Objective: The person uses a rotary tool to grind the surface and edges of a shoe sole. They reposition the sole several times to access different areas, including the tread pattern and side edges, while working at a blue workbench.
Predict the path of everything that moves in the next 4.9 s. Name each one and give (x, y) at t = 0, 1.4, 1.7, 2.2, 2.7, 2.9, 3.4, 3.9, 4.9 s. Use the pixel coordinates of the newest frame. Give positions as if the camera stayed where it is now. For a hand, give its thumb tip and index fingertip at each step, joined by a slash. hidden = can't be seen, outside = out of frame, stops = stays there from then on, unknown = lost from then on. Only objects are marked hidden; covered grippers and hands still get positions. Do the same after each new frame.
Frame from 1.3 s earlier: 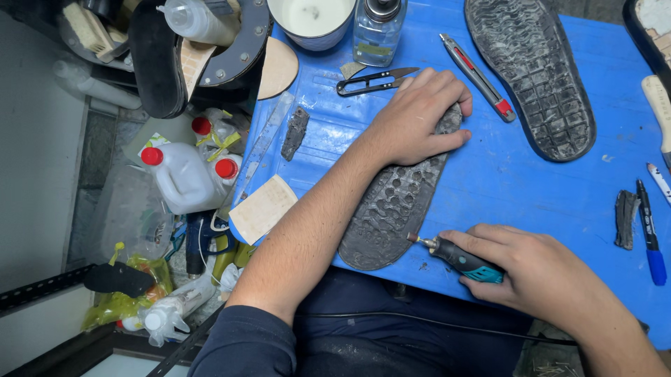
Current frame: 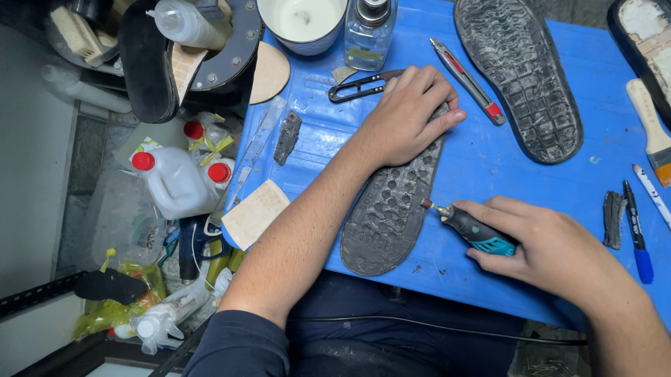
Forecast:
dark rubber shoe sole with round-dimpled tread: (396, 194) (385, 195) (373, 191) (386, 168) (437, 202) (428, 212) (395, 223) stops
teal and black rotary tool: (489, 238) (579, 205) (581, 210) (565, 215) (588, 225) (564, 225) (530, 245) (502, 230) (495, 229)
left hand: (462, 119)/(448, 109) (383, 251)/(424, 189) (397, 247)/(437, 179) (423, 131)/(390, 104) (429, 133)/(395, 126) (482, 141)/(459, 96) (461, 135)/(445, 134) (468, 151)/(451, 145) (469, 143)/(446, 143)
right hand: (469, 259)/(457, 203) (627, 180)/(564, 139) (630, 178)/(577, 146) (635, 184)/(582, 137) (629, 195)/(580, 143) (589, 194)/(546, 151) (499, 267)/(501, 210) (475, 249)/(472, 194) (467, 248)/(468, 195)

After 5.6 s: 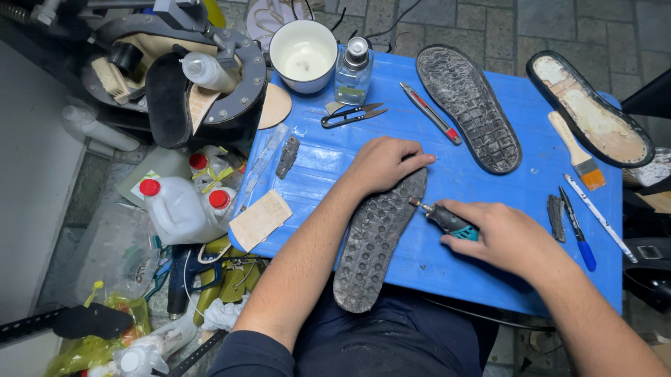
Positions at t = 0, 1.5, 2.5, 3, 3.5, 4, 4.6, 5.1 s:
teal and black rotary tool: (460, 226) (458, 233) (457, 242) (461, 242) (464, 237) (458, 242) (455, 248) (457, 241)
right hand: (441, 248)/(435, 206) (437, 250)/(435, 209) (438, 255)/(434, 214) (442, 257)/(441, 218) (443, 254)/(443, 215) (438, 260)/(432, 218) stops

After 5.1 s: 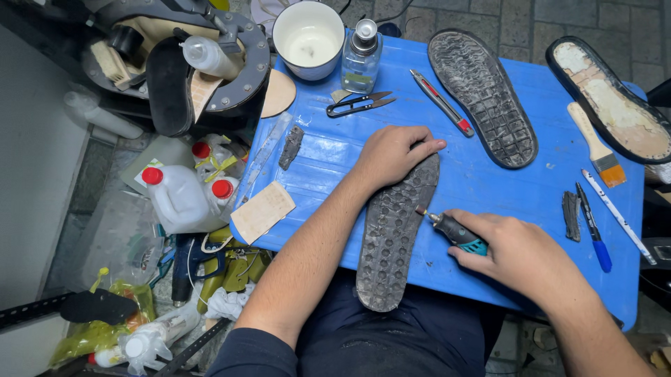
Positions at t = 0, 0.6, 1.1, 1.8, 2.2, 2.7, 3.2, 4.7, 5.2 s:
dark rubber shoe sole with round-dimpled tread: (394, 225) (394, 227) (389, 227) (384, 228) (384, 228) (386, 229) (391, 225) (393, 225) (371, 212)
teal and black rotary tool: (468, 239) (463, 249) (463, 246) (451, 244) (463, 242) (454, 247) (462, 252) (481, 244) (498, 206)
left hand: (444, 146)/(430, 150) (444, 147)/(428, 152) (445, 151)/(433, 154) (443, 158)/(435, 156) (443, 157)/(436, 156) (444, 156)/(436, 155) (444, 149)/(435, 150) (438, 136)/(420, 151) (381, 104)/(399, 139)
right hand: (448, 256)/(445, 213) (442, 267)/(436, 220) (446, 267)/(430, 224) (442, 267)/(417, 227) (449, 265)/(428, 223) (440, 269)/(422, 226) (443, 274)/(428, 228) (459, 261)/(452, 215) (505, 176)/(475, 157)

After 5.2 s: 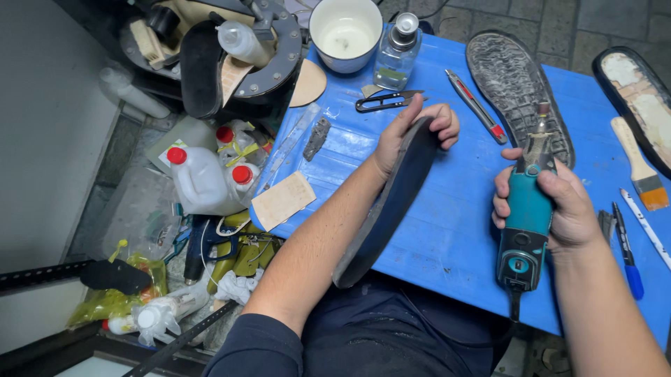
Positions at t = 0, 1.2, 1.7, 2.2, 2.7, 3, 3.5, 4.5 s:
dark rubber shoe sole with round-dimpled tread: (391, 203) (441, 210) (446, 206) (457, 178) (453, 165) (435, 162) (438, 161) (450, 156)
teal and black rotary tool: (528, 209) (514, 215) (523, 211) (546, 206) (527, 214) (526, 213) (529, 200) (471, 193)
left hand: (415, 90)/(429, 129) (447, 171)/(439, 129) (456, 181)/(461, 139) (465, 249)/(461, 177) (465, 243)/(460, 174) (430, 233)/(453, 177) (463, 251)/(479, 200) (454, 255)/(440, 202)
right hand: (542, 178)/(508, 156) (514, 191)/(502, 159) (534, 187)/(520, 154) (571, 187)/(550, 158) (535, 198)/(514, 156) (523, 197)/(513, 155) (548, 174)/(542, 147) (513, 189)/(490, 168)

